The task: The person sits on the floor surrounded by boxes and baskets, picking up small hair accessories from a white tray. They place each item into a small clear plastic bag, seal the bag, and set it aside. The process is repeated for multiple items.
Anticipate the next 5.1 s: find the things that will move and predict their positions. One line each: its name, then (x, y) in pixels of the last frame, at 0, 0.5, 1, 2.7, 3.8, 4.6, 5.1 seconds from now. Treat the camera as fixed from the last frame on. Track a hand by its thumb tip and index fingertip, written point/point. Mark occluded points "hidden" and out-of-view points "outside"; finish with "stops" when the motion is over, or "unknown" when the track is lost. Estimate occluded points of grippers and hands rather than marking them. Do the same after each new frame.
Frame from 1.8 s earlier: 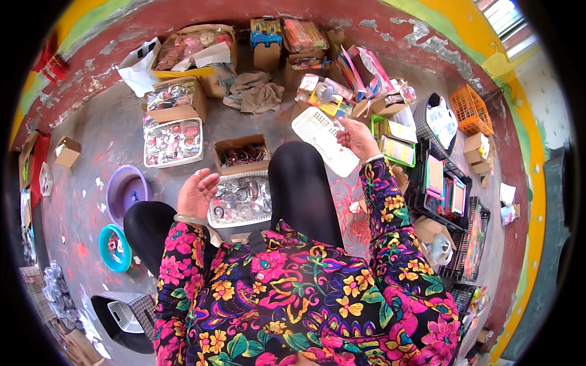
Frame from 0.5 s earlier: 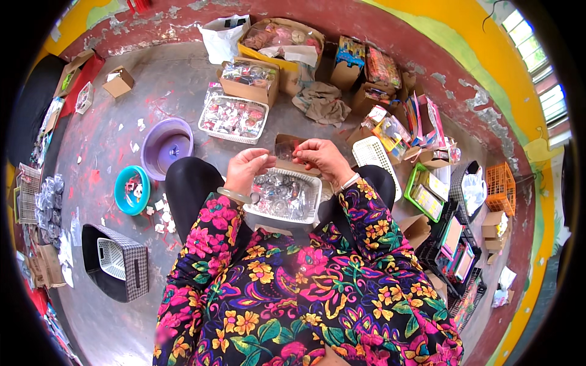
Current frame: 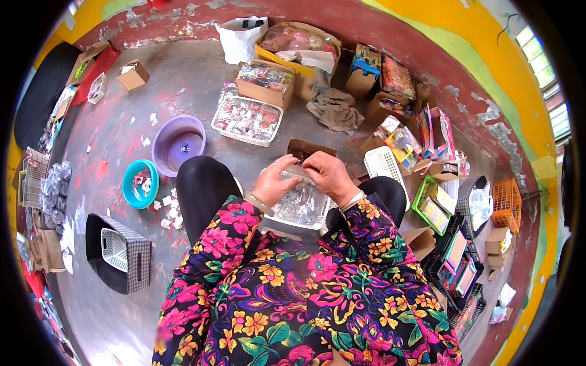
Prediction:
left hand: (297, 178)/(295, 159) (296, 173)/(300, 173) (297, 179)/(299, 175) (289, 163)/(293, 157) (299, 189)/(301, 185) (284, 164)/(291, 162) (284, 160)/(294, 157)
right hand: (308, 169)/(307, 166) (305, 175)/(305, 173) (305, 176)/(307, 173) (294, 178)/(292, 174) (300, 183)/(296, 183) (303, 167)/(298, 165) (304, 165)/(295, 162)

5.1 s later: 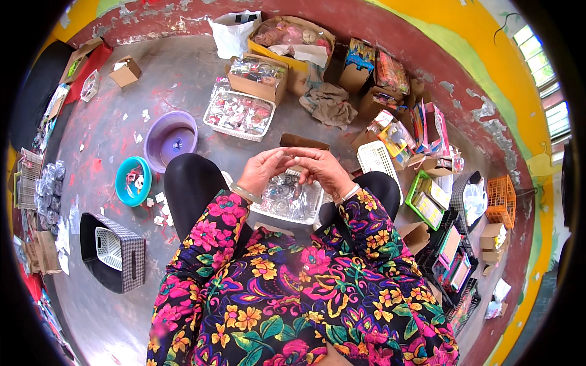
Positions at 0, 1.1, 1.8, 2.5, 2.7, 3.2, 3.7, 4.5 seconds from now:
small clear plastic bag: (289, 161) (292, 167) (289, 172) (284, 168) (280, 165) (257, 114) (265, 133) (271, 138)
left hand: (278, 153)/(288, 150) (293, 187)/(291, 155) (293, 185)/(299, 165) (283, 164)/(289, 161) (276, 162)/(281, 159) (250, 117)/(253, 111) (256, 133)/(259, 127) (260, 140)/(265, 135)
right hand: (298, 158)/(289, 155) (299, 173)/(296, 169) (295, 181)/(289, 174) (291, 177)/(289, 172) (284, 183)/(280, 177) (324, 105)/(319, 103) (303, 162)/(303, 157) (299, 157)/(301, 156)

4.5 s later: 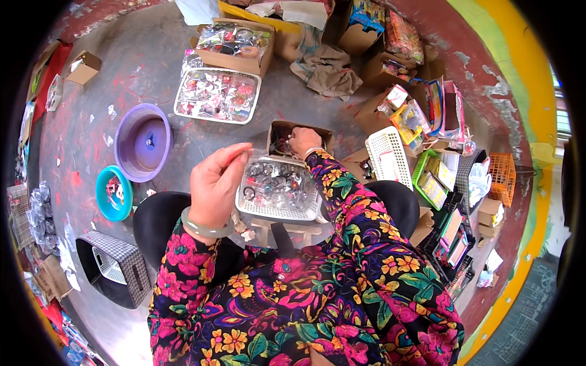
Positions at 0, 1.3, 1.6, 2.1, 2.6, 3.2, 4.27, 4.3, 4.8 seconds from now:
small clear plastic bag: (255, 152) (281, 145) (282, 144) (280, 144) (279, 152) (279, 154) (279, 145) (279, 146) (277, 151)
pink hair tie with white beads: (290, 139) (308, 131) (319, 133) (298, 134) (280, 151) hidden (276, 123) (276, 123) (279, 139)
left hand: (240, 157)/(246, 147) (272, 149)/(273, 144) (273, 147)/(274, 144) (273, 146)/(274, 143) (275, 150)/(274, 153) (275, 149)/(280, 148) (264, 139)/(278, 131) stops
right hand: (293, 139)/(295, 136) (315, 130)/(311, 125) (322, 122)/(319, 115) (300, 138)/(296, 127) (284, 154)/(282, 150) (291, 155)/(285, 152) (312, 142)/(296, 135) (310, 145)/(293, 139) (299, 152)/(285, 149)

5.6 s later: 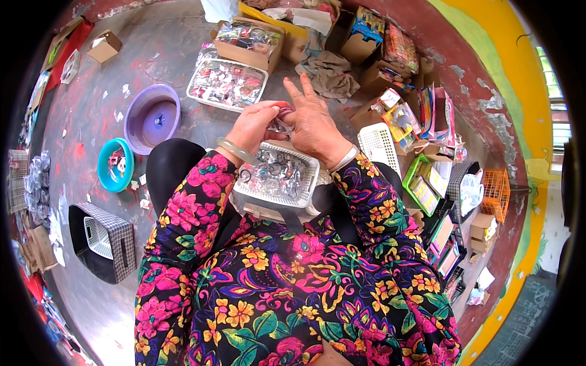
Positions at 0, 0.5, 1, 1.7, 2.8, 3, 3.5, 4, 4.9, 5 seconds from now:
small clear plastic bag: (281, 122) (277, 112) (279, 110) (282, 119) (283, 116) (287, 114) (285, 121) (285, 124) (270, 108) (269, 107)
pink hair tie with white beads: (282, 120) (278, 112) (279, 110) (282, 123) (283, 117) (287, 116) (285, 125) (285, 127) (271, 110) (270, 109)
thin red adhesive backing strip: hidden hidden hidden (281, 100) (283, 102) (287, 93) (281, 99) (284, 99) (269, 84) (268, 83)
left hand: (276, 107)/(288, 104) (265, 100)/(278, 95) (267, 99)/(282, 91) (267, 102)/(284, 101) (270, 103)/(279, 104) (273, 102)/(283, 97) (274, 105)/(282, 102) (271, 106)/(279, 105) (256, 96)/(262, 95) (253, 95)/(260, 93)
right hand: (292, 125)/(286, 124) (327, 102)/(311, 95) (303, 102)/(300, 84) (296, 106)/(295, 106) (295, 104)/(292, 104) (298, 102)/(294, 104) (292, 106)/(289, 108) (293, 104)/(292, 106) (288, 104)/(285, 109) (285, 110)/(285, 113)

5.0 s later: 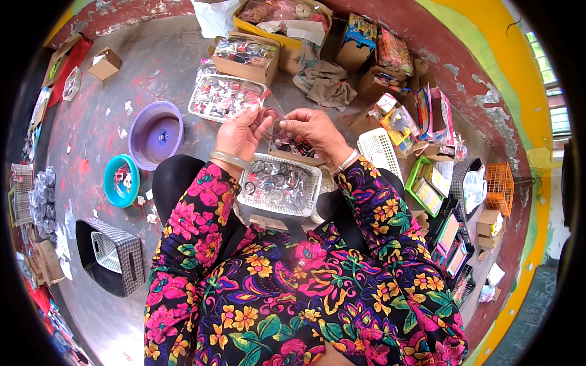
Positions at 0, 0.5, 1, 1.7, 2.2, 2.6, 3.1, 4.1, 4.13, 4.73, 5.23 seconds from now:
small clear plastic bag: (268, 119) (265, 117) (265, 115) (279, 130) (283, 136) (283, 137) (288, 140) (286, 139) (286, 139) (269, 141) (266, 141)
pink hair tie with white beads: (269, 121) (266, 117) (265, 117) hidden hidden hidden hidden (287, 140) (286, 139) (270, 143) (268, 143)
thin red adhesive backing strip: (266, 96) (252, 103) (267, 94) (278, 118) (283, 121) (286, 122) (291, 124) (411, 228) (408, 237) (382, 273) hidden
left hand: (252, 108)/(259, 106) (243, 105)/(250, 100) (251, 108)/(260, 103) (279, 122)/(289, 120) (286, 133)/(294, 130) (284, 135)/(291, 134) (286, 129)/(295, 128) (277, 125)/(290, 126) (277, 126)/(290, 126) (263, 123)/(273, 123) (261, 124)/(270, 123)
right hand: (284, 121)/(284, 124) (286, 120)/(282, 126) (299, 110)/(298, 106) (288, 124)/(285, 120) (290, 131)/(290, 127) (287, 133)/(289, 130) (297, 122)/(296, 122) (419, 224)/(417, 223) (415, 232)/(414, 232) (385, 268)/(385, 268) (388, 269)/(387, 267)

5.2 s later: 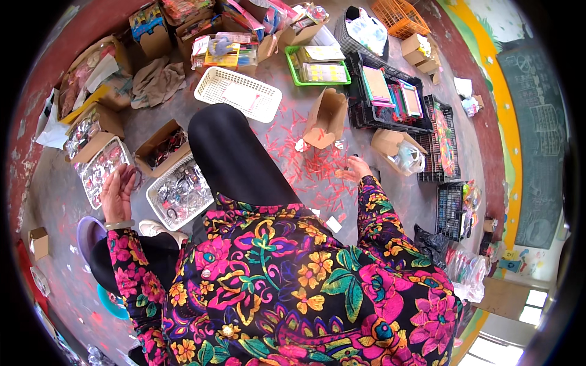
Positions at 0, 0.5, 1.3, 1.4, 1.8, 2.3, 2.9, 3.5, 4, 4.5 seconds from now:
small clear plastic bag: (131, 178) (129, 179) (125, 171) (124, 171) (121, 172) (129, 167) (131, 169) stops
pink hair tie with white beads: (133, 178) (131, 179) (125, 171) (125, 170) (121, 172) (130, 168) (132, 170) stops
right hand: (348, 159)/(348, 157) (347, 149)/(341, 152) (242, 84)/(238, 85) (179, 99)/(176, 93) (117, 159)/(120, 159) (120, 156)/(122, 157) (124, 158)/(124, 158) (126, 155)/(120, 156) (129, 152)/(124, 158) (131, 154)/(126, 160)

